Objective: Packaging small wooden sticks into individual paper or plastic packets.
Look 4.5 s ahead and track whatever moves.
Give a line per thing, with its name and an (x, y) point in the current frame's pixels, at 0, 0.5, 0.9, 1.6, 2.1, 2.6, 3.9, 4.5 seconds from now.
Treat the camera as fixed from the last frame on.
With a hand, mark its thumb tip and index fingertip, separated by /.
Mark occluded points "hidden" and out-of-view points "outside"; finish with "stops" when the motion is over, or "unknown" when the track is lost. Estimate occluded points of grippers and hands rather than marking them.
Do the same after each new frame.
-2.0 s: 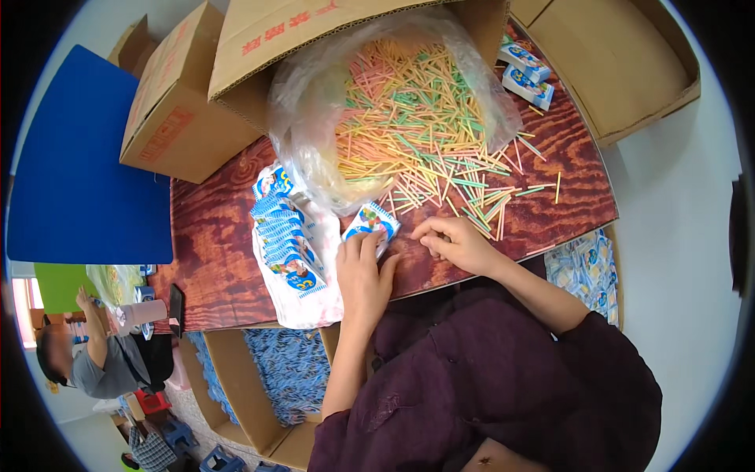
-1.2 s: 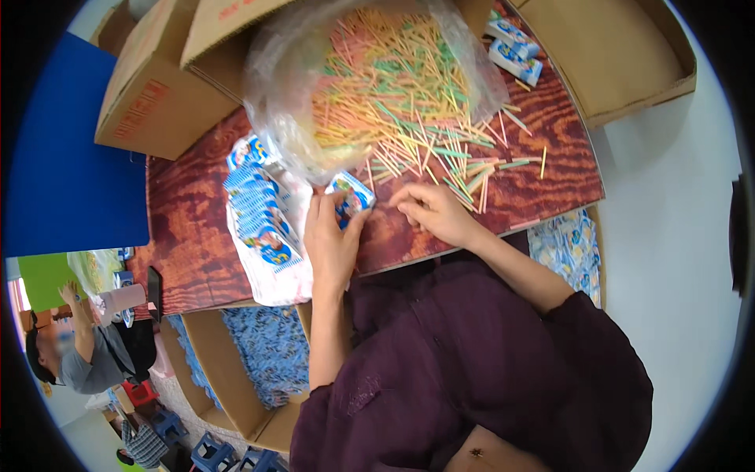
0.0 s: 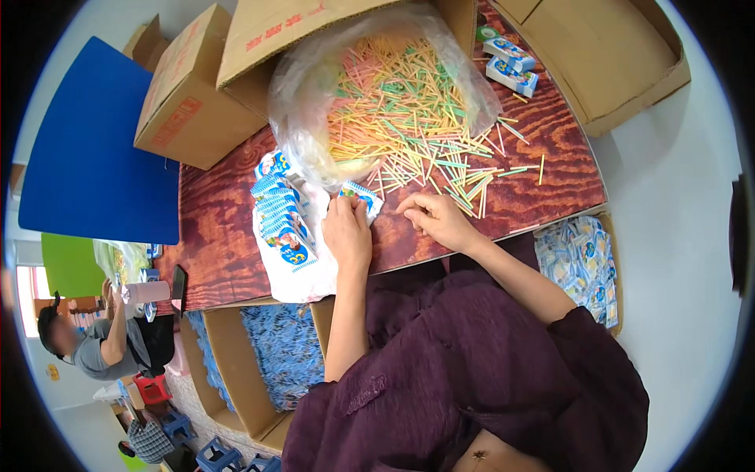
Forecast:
blue and white printed packet: (359, 202) (356, 204) (355, 214) (347, 220) (381, 228) (368, 219) (349, 245) (342, 196)
bunch of thin pastel sticks: hidden hidden hidden hidden hidden hidden (399, 34) (394, 174)
left hand: (364, 203)/(356, 207) (356, 215)/(351, 215) (359, 221)/(333, 202) (328, 221)/(327, 221) (369, 228)/(363, 227) (359, 230)/(357, 234) (336, 249)/(337, 254) (341, 202)/(347, 193)
right hand: (408, 213)/(401, 212) (363, 202)/(376, 190) (370, 200)/(374, 196) (367, 212)/(368, 195) (383, 202)/(387, 204) (376, 173)/(381, 176) (397, 43)/(399, 44) (391, 179)/(396, 189)

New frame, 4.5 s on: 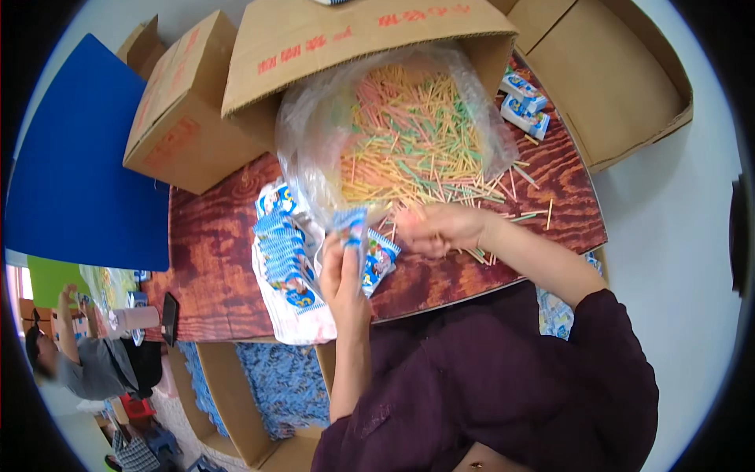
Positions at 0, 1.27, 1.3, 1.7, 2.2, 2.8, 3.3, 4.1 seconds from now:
blue and white printed packet: (353, 242) (402, 285) (416, 289) (444, 287) (357, 287) (369, 294) (407, 292) (425, 288)
bunch of thin pastel sticks: (408, 221) (432, 262) (432, 262) (434, 258) (435, 254) (440, 266) (458, 236) (442, 239)
left hand: (352, 249)/(358, 239) (384, 286)/(389, 283) (397, 289)/(401, 284) (421, 287)/(423, 281) (349, 290)/(356, 286) (361, 303)/(364, 298) (394, 297)/(393, 298) (408, 289)/(409, 283)
right hand: (405, 226)/(410, 236) (408, 269)/(416, 266) (409, 269)/(416, 265) (409, 277)/(407, 266) (408, 259)/(409, 258) (413, 270)/(413, 264) (463, 188)/(430, 192) (442, 187)/(402, 206)

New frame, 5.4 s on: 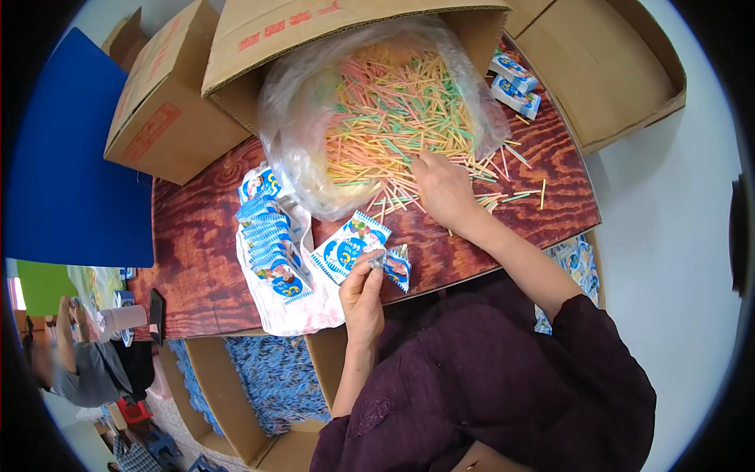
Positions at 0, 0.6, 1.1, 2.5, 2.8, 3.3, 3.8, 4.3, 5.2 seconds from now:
blue and white printed packet: (394, 267) (395, 268) (401, 278) (281, 288) (290, 284) stops
blue and white printed packet: (350, 247) (350, 247) (350, 247) (350, 247) (350, 247) (354, 241) (385, 256) (369, 249) (351, 277)
single thin yellow stick: hidden (415, 236) (401, 258) hidden hidden hidden hidden hidden hidden
left hand: (376, 272)/(378, 261) (376, 273)/(375, 259) (384, 277)/(388, 264) (298, 284)/(241, 278) (340, 273)/(311, 254) (357, 260)/(358, 252) (378, 263)/(370, 264) (363, 256)/(365, 256) (349, 274)/(353, 270)
right hand: (421, 175)/(423, 172) (450, 227)/(444, 222) (432, 264)/(420, 251) (428, 243)/(418, 237) (419, 236)/(411, 238) (400, 235)/(391, 229) (392, 243)/(387, 227) (379, 180)/(382, 186) (362, 114)/(365, 117)

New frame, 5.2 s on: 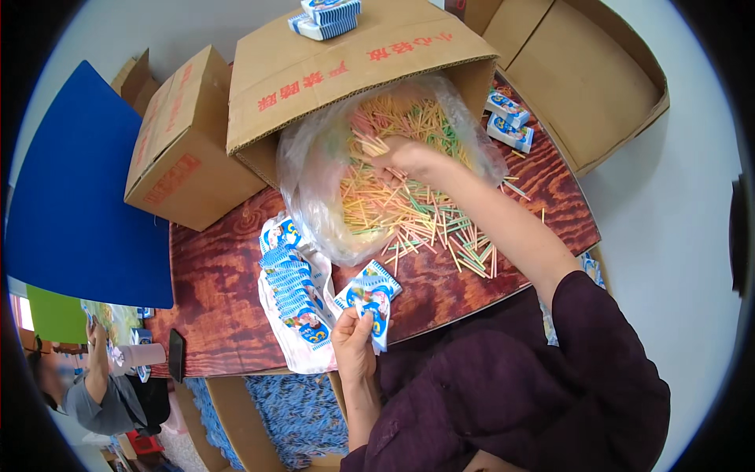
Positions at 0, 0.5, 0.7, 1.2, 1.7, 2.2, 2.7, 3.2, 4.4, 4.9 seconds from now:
blue and white printed packet: (370, 316) (381, 297) (387, 302) (371, 286) (421, 250) (356, 290) (452, 302) (381, 306) (403, 299) (414, 305)
bunch of thin pastel sticks: (372, 145) (412, 125) (419, 125) (428, 173) (430, 227) (430, 278) (430, 275) (430, 277) (447, 258) (454, 251)
left hand: (368, 314)/(371, 310) (372, 302)/(377, 298) (372, 301)/(375, 295) (363, 289)/(369, 285) (401, 252)/(403, 251) (342, 294)/(348, 286) (433, 302)/(430, 301) (373, 310)/(375, 306) (398, 311)/(397, 315) (402, 313)/(401, 306)
right hand: (369, 164)/(372, 167) (405, 132)/(398, 139) (412, 132)/(408, 139) (420, 186)/(420, 192) (400, 261)/(398, 260) (408, 284)/(409, 283) (408, 280)/(410, 276) (413, 290)/(410, 280) (419, 267)/(418, 275) (454, 207)/(435, 229)

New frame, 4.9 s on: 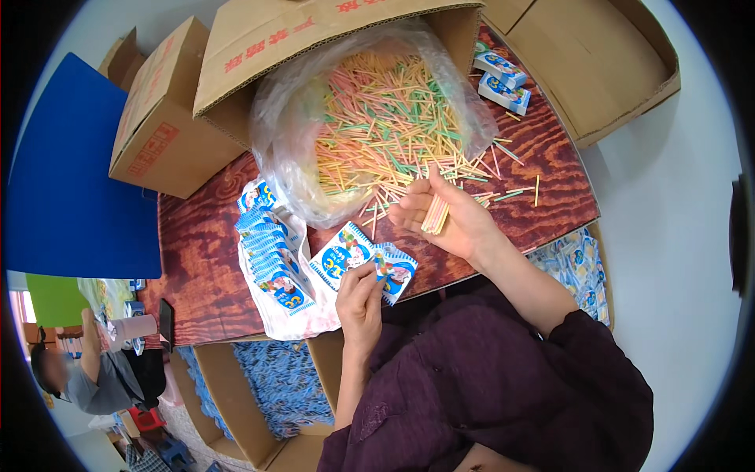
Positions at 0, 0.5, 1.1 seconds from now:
bunch of thin pastel sticks: (435, 215) (420, 233) (388, 262)
right hand: (437, 167)/(413, 190) (419, 181)/(387, 213) (395, 290)/(375, 237)

